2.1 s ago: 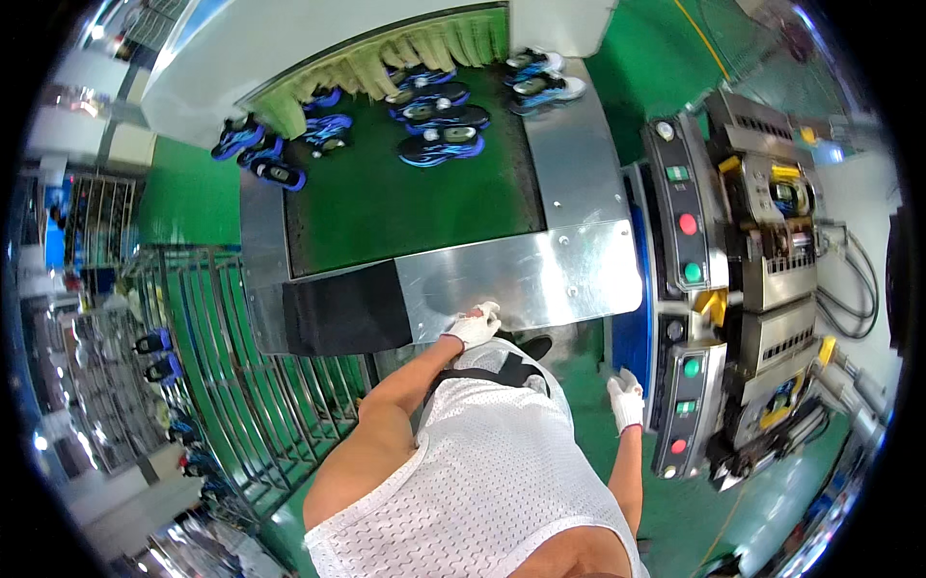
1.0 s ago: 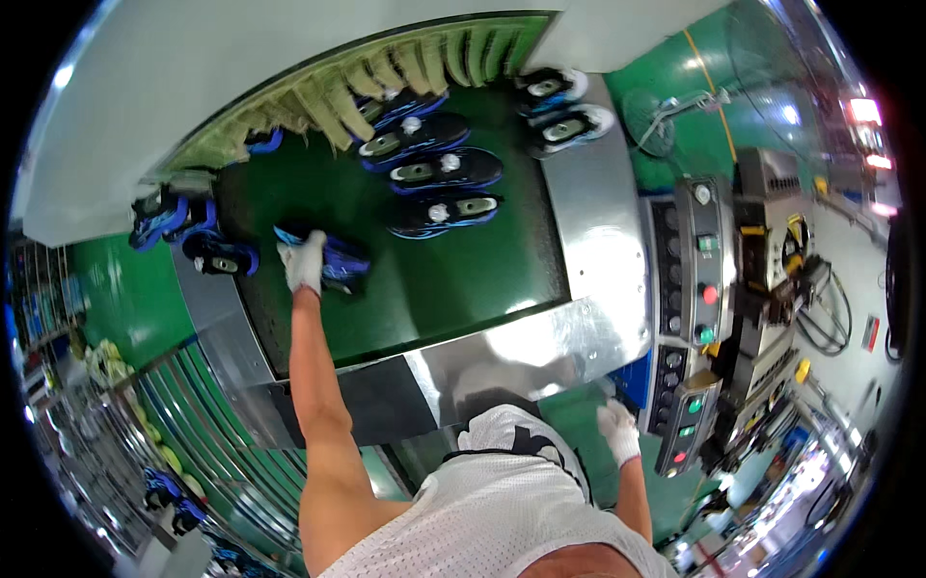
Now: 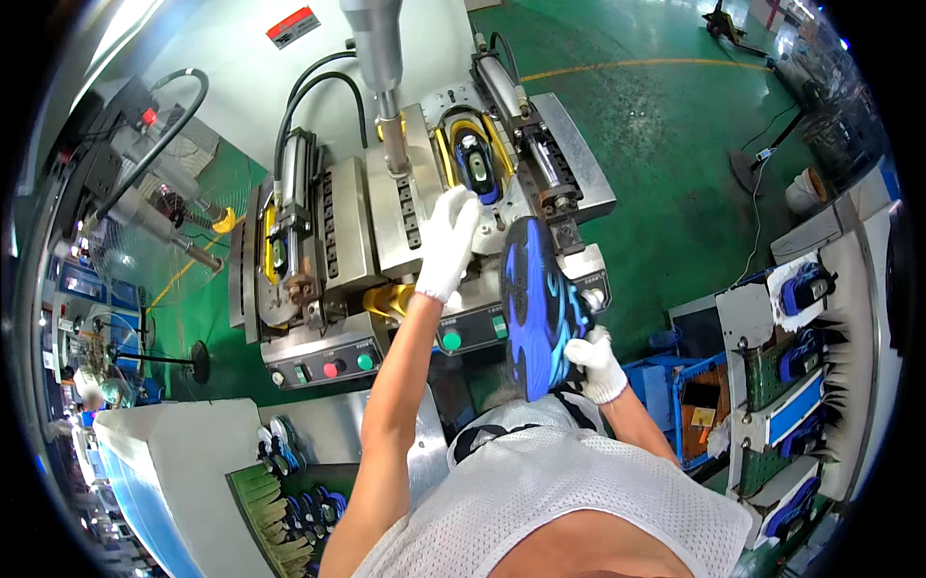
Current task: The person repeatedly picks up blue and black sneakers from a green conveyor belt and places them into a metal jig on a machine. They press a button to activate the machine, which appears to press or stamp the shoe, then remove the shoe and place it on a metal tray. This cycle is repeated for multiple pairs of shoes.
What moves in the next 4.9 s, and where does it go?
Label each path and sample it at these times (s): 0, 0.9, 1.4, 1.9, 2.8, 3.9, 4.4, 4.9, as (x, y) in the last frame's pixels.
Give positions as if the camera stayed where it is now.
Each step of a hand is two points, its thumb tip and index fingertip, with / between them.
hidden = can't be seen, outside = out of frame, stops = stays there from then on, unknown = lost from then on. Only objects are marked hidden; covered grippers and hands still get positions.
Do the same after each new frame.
blue and black sneaker: (543, 306) (503, 172) (499, 155) (513, 125) (513, 125) (513, 125) hidden hidden
blue and black sneaker: (475, 159) (435, 265) (394, 439) (399, 426) stops
blue and black sneaker: (333, 506) (333, 506) (333, 506) (333, 506) (350, 496) (387, 300) (264, 256) (316, 219)
blue and black sneaker: (278, 249) (278, 249) (278, 249) (278, 249) (278, 249) (281, 238) (293, 402) (403, 477)
left hand: (471, 211)/(456, 195) (419, 296)/(401, 266) (403, 451)/(382, 450) (421, 431)/(394, 433) (358, 495)/(350, 493) (280, 232)/(261, 230) (295, 417)/(279, 416) (421, 481)/(403, 493)
right hand: (565, 344)/(556, 336) (504, 178)/(508, 167) (468, 163)/(490, 156) (460, 343)/(438, 305) (390, 485)/(364, 463) (411, 332)/(415, 326) (266, 245)/(268, 238) (311, 221)/(317, 221)

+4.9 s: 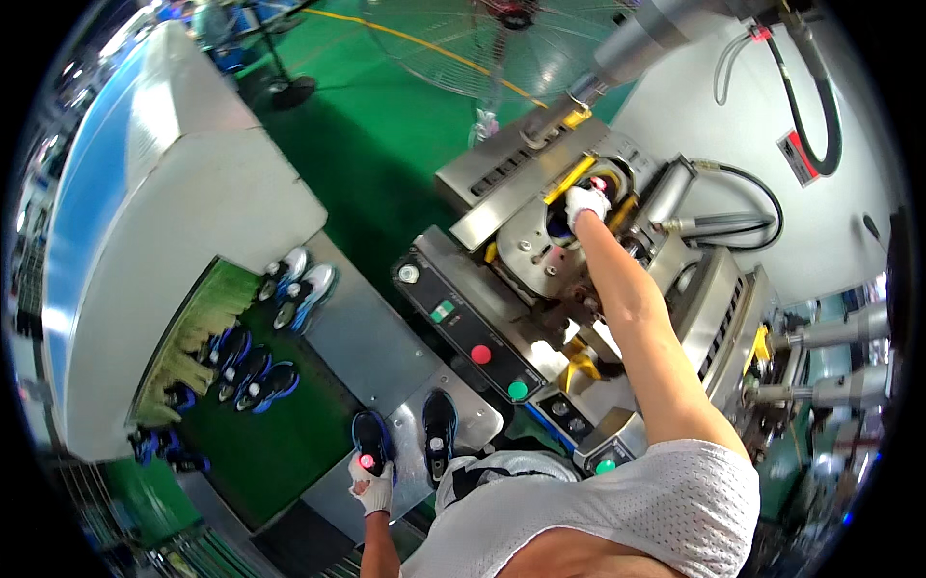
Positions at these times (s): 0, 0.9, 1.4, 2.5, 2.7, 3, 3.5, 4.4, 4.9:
blue and black sneaker: (438, 431) (438, 431) (452, 461) outside outside hidden hidden hidden hidden
blue and black sneaker: (583, 201) (554, 221) hidden hidden hidden hidden hidden hidden hidden
blue and black sneaker: (372, 441) (387, 432) (419, 434) outside hidden hidden hidden hidden hidden
blue and black sneaker: (188, 462) (188, 462) (188, 462) (188, 462) (188, 462) (188, 462) (188, 462) (202, 464) (293, 474)
left hand: (388, 466)/(359, 454) (402, 464)/(376, 450) (419, 465)/(403, 439) outside outside (524, 529)/(521, 519) (254, 466)/(242, 461) (199, 468)/(191, 467) (284, 479)/(274, 474)
right hand: (576, 192)/(575, 197) (457, 433)/(491, 397) (461, 473)/(461, 468) outside outside (588, 553)/(597, 542) (515, 509)/(528, 493) (488, 476)/(500, 464) (413, 496)/(414, 472)

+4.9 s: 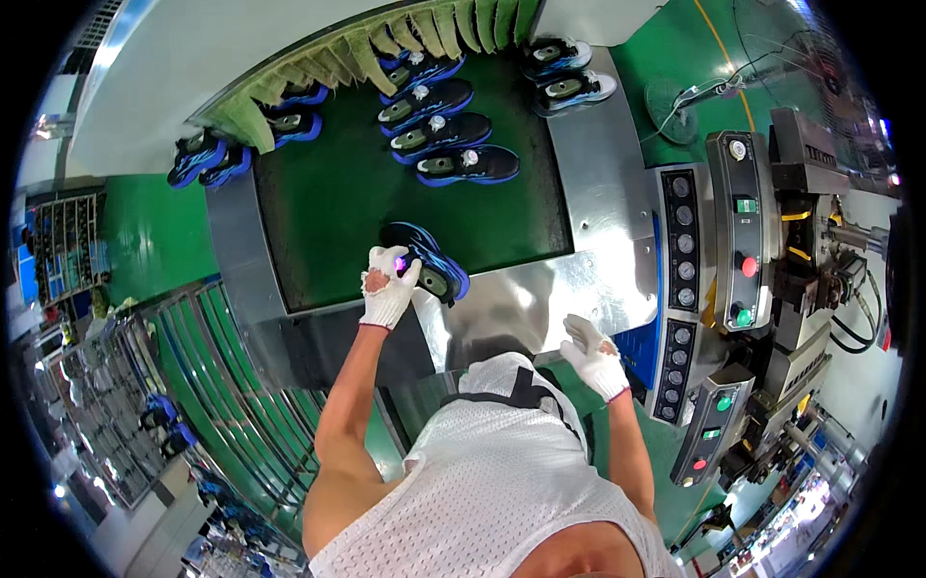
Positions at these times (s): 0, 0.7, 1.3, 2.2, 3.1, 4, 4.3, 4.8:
blue and black sneaker: hidden hidden hidden (781, 412) (742, 404) (604, 286) stops
blue and black sneaker: (427, 263) (460, 321) stops
blue and black sneaker: (467, 165) (467, 165) (484, 196) (708, 470) (773, 399) (783, 407) stops
left hand: (412, 264)/(399, 253) (451, 291)/(439, 270) (485, 204)/(480, 173) (766, 416)/(777, 394) (737, 402)/(758, 380) (571, 334)/(563, 302) (454, 311)/(430, 289) (433, 169)/(429, 142)
right hand: (567, 347)/(574, 322) (608, 381)/(616, 372) (600, 365)/(608, 354) (688, 484)/(695, 465) (776, 399)/(767, 401) (687, 372)/(720, 356) (623, 347)/(661, 319) (605, 302)/(632, 291)

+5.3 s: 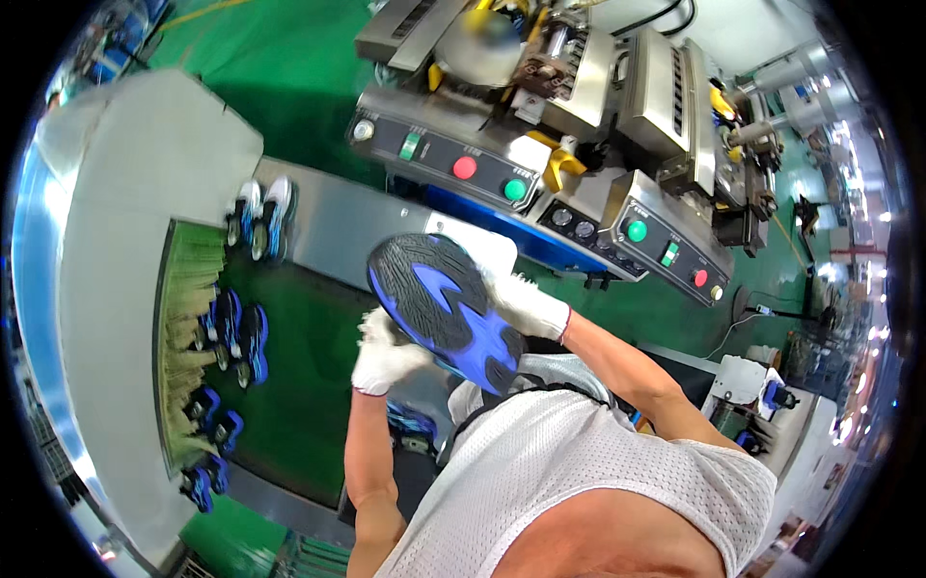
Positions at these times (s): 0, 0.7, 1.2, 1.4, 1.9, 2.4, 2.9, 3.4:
blue and black sneaker: (450, 283) (450, 283) (450, 283) (450, 283) (450, 283) (450, 283) (455, 266) (505, 304)
blue and black sneaker: (497, 19) (499, 29) (500, 0) (442, 68) (398, 340) (393, 333) (403, 329) (474, 292)
blue and black sneaker: (441, 311) (652, 181) (610, 141) (531, 24) (498, 39) (486, 25) (486, 25) hidden
left hand: (428, 338)/(423, 299) (502, 24)/(479, 0) (490, 1)/outside (428, 93)/(389, 71) (408, 350)/(379, 358) (428, 345)/(396, 355) (423, 340)/(394, 352) (483, 328)/(462, 304)
right hand: (474, 289)/(458, 283) (681, 231)/(640, 185) (629, 171)/(614, 159) (548, 32)/(538, 30) (494, 32)/(499, 32) (474, 131)/(483, 72) (464, 295)/(471, 251) (518, 318)/(532, 294)

